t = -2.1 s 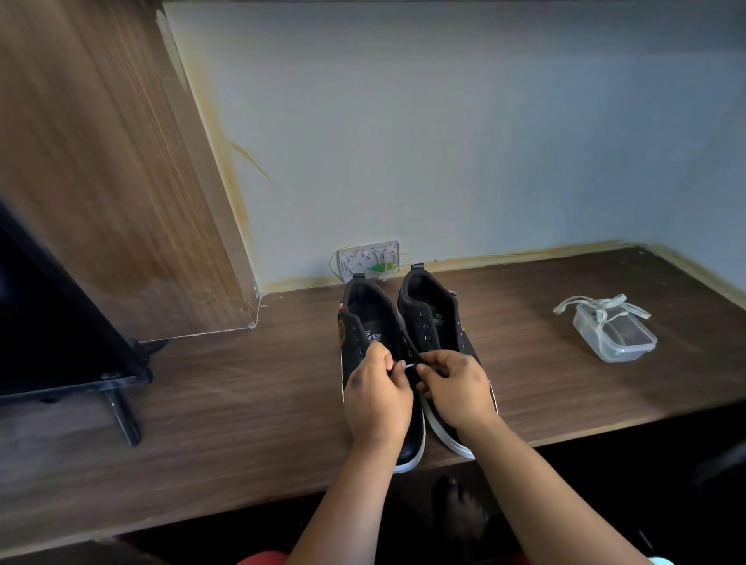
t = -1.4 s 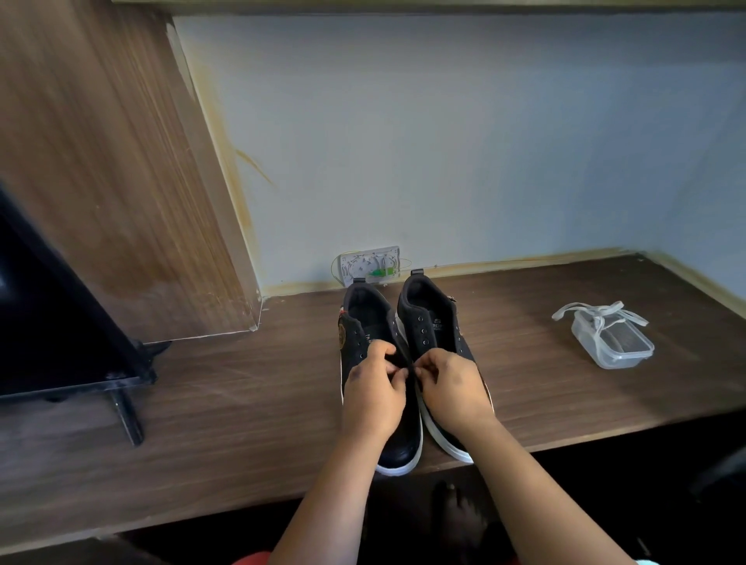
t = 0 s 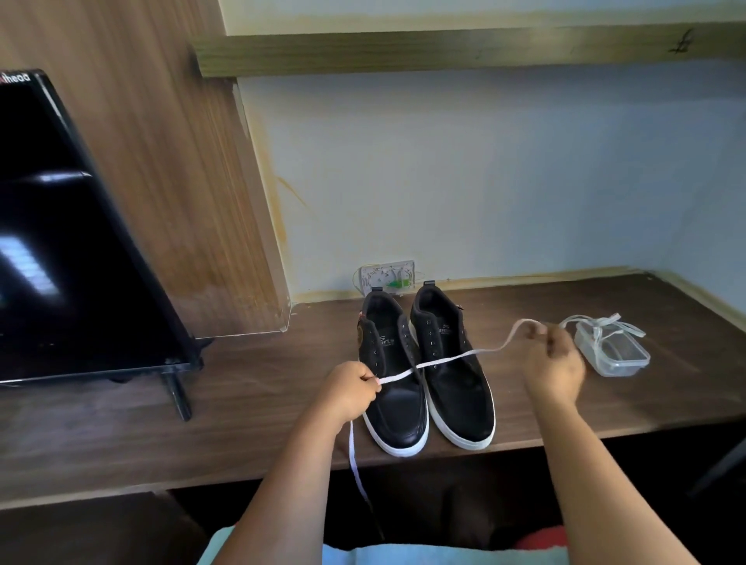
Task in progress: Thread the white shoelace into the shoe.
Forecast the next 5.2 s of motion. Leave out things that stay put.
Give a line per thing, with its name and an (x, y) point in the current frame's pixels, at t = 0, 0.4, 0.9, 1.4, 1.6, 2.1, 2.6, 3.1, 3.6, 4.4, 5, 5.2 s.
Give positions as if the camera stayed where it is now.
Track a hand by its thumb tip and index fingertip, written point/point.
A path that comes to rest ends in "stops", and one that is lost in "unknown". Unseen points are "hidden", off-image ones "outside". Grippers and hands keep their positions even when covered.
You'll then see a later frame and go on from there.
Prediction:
white shoelace: (417, 367) (403, 375) (420, 351) (418, 365) (426, 383) (423, 432) (425, 522) outside hidden (584, 515) hidden hidden
left hand: (374, 379)/(378, 390) (398, 370)/(399, 380) (386, 358)/(388, 376) (374, 340)/(381, 357) (385, 326)/(395, 342) (400, 147)/(418, 159) (358, 75)/(367, 66) (375, 92)/(408, 16) unknown
right hand: (541, 334)/(530, 327) (415, 367)/(411, 374) (480, 334)/(468, 343) (542, 297)/(526, 315) (528, 269)/(510, 290) (594, 67)/(558, 134) unknown

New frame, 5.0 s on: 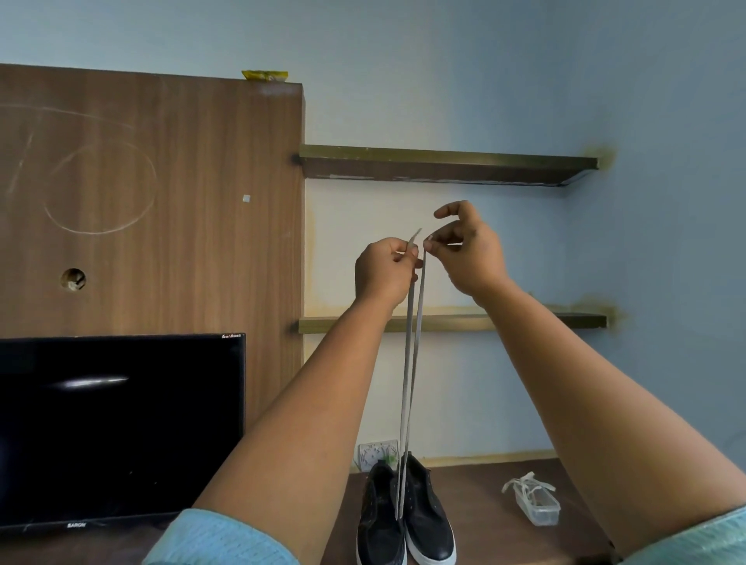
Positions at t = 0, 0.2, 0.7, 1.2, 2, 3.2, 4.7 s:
white shoelace: (409, 384) (412, 380) (412, 385) (412, 373) (408, 457) (380, 514) (358, 513)
left hand: (411, 245)/(417, 252) (414, 245)/(417, 255) (414, 251)/(416, 253) (421, 240)/(424, 242) (408, 312)/(408, 315) (364, 517)/(365, 521) (311, 498)/(316, 491)
right hand: (429, 241)/(438, 217) (441, 230)/(452, 207) (448, 237)/(456, 220) (432, 231)/(454, 219) (445, 306)/(425, 301) (381, 514)/(381, 514) (362, 534)/(369, 510)

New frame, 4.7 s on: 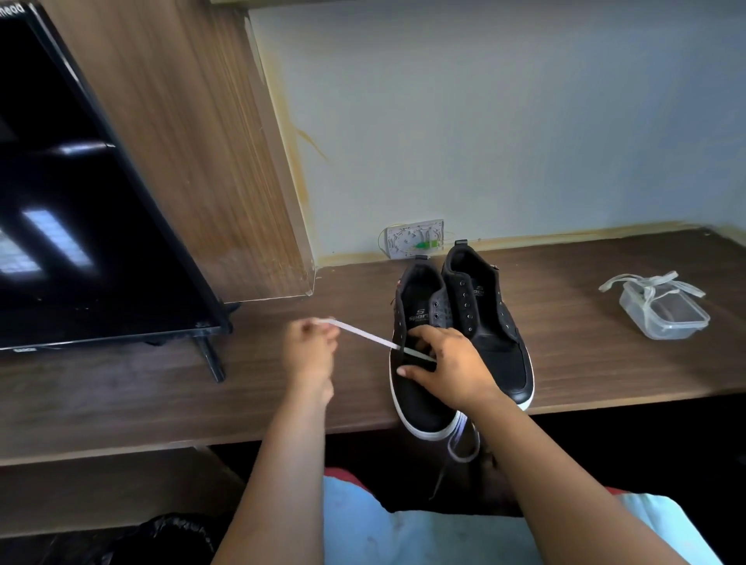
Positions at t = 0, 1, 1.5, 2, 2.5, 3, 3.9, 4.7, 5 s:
white shoelace: (390, 345) (374, 355) (392, 344) (423, 351) (429, 350) (488, 317) (481, 317) (484, 328) (494, 328)
left hand: (317, 326)/(322, 320) (319, 345)/(323, 360) (358, 338)/(355, 340) (410, 346)/(396, 343) (396, 344)/(381, 342) (452, 344)/(446, 349) (433, 306)/(448, 314) (497, 339)/(505, 358) (472, 337)/(492, 354)
right hand: (398, 370)/(408, 335) (403, 367)/(413, 348) (436, 342)/(414, 343) (468, 324)/(452, 316) (464, 346)/(460, 342) (500, 325)/(479, 300) (504, 317)/(499, 298) (497, 310)/(493, 274) (521, 298)/(531, 280)

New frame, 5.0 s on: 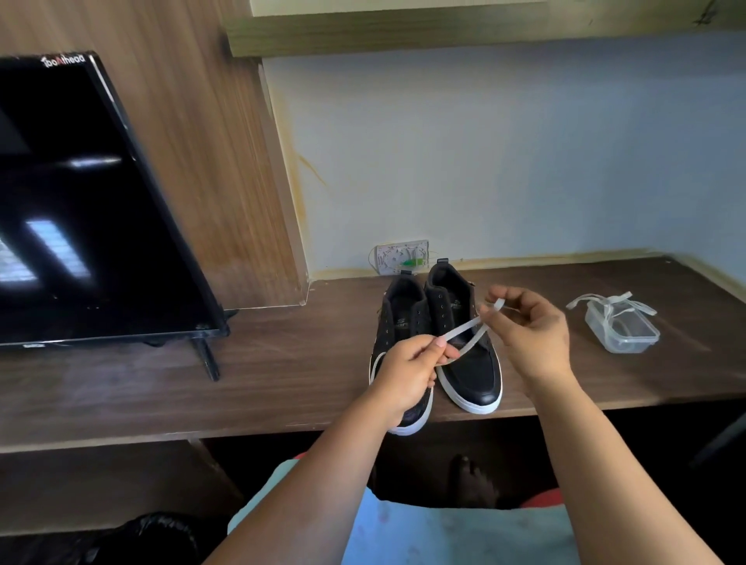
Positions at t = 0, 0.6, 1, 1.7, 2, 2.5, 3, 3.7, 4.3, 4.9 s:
white shoelace: (460, 332) (404, 373) (386, 405) (381, 412) (381, 413) (384, 407) (413, 332) (384, 378) (418, 334) (396, 353)
left hand: (442, 340)/(459, 354) (350, 295)/(357, 301) (355, 335)/(349, 345) (371, 334)/(371, 341) (385, 337)/(386, 347) (399, 345)/(386, 335) (393, 343)/(385, 337) (381, 387)/(374, 373) (371, 342)/(374, 336) (403, 317)/(386, 328)
right hand: (483, 306)/(491, 290) (424, 330)/(422, 330) (407, 340)/(404, 337) (399, 339)/(396, 334) (400, 342)/(399, 330) (407, 337)/(408, 341) (525, 300)/(524, 283) (401, 337)/(407, 346) (529, 305)/(520, 308) (404, 341)/(402, 340)

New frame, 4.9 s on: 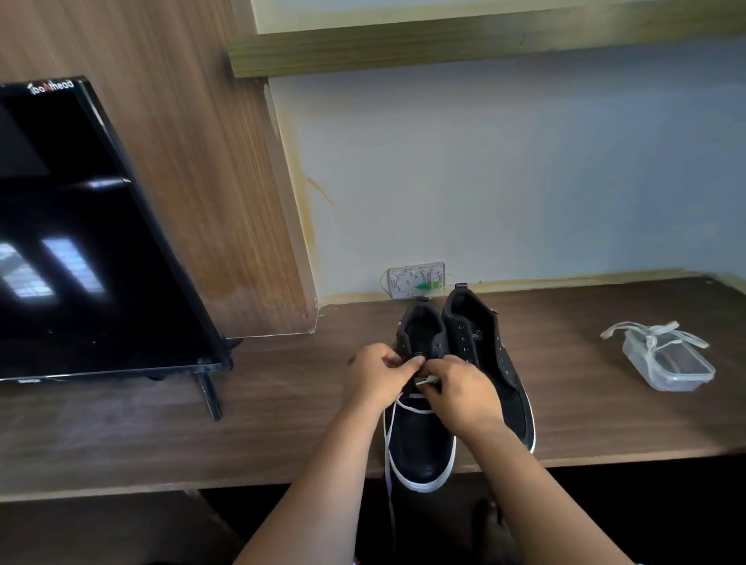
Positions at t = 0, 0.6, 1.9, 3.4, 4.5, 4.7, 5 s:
white shoelace: (414, 394) (423, 378) (419, 407) (399, 376) (438, 410) stops
left hand: (421, 353)/(402, 365) (398, 364)/(401, 373) (408, 373)/(415, 375) (454, 359)/(457, 381) (418, 371)/(399, 398) (417, 377)/(411, 372) (419, 356)/(426, 354)
right hand: (423, 380)/(420, 378) (482, 338)/(483, 343) (430, 413)/(415, 391) (453, 348)/(463, 380) (467, 368)/(477, 367) (455, 382)/(458, 385) (452, 381)/(450, 384)

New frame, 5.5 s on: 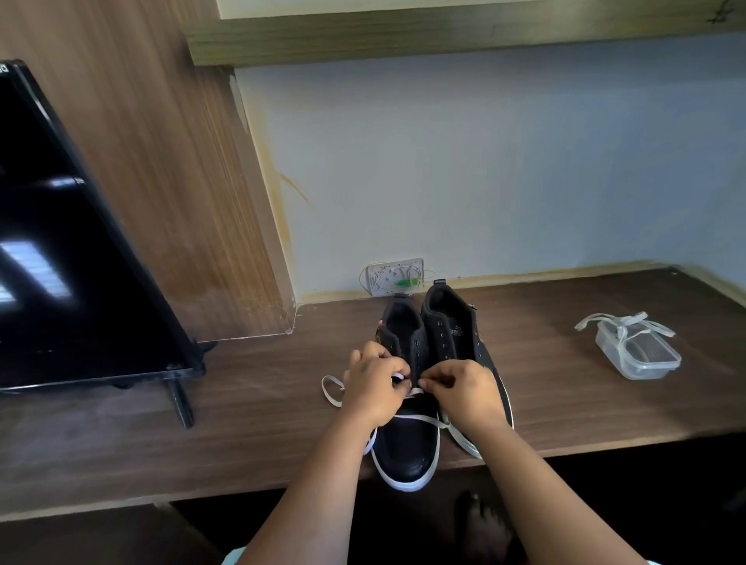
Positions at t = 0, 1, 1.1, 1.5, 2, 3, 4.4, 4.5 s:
white shoelace: (415, 408) (406, 379) (410, 384) (407, 387) (373, 370) (394, 376) (377, 378) (377, 380)
left hand: (408, 375)/(407, 368) (391, 362)/(384, 361) (400, 371)/(390, 368) (398, 370)/(390, 375) (257, 319)/(263, 331) (368, 334)/(374, 342) (332, 335)/(336, 337) (352, 338)/(350, 341)
right hand: (423, 381)/(421, 379) (435, 351)/(421, 328) (443, 345)/(430, 318) (455, 341)/(438, 321) (443, 356)/(436, 342) (415, 377)/(429, 350) (398, 421)/(427, 384) (400, 421)/(427, 384)

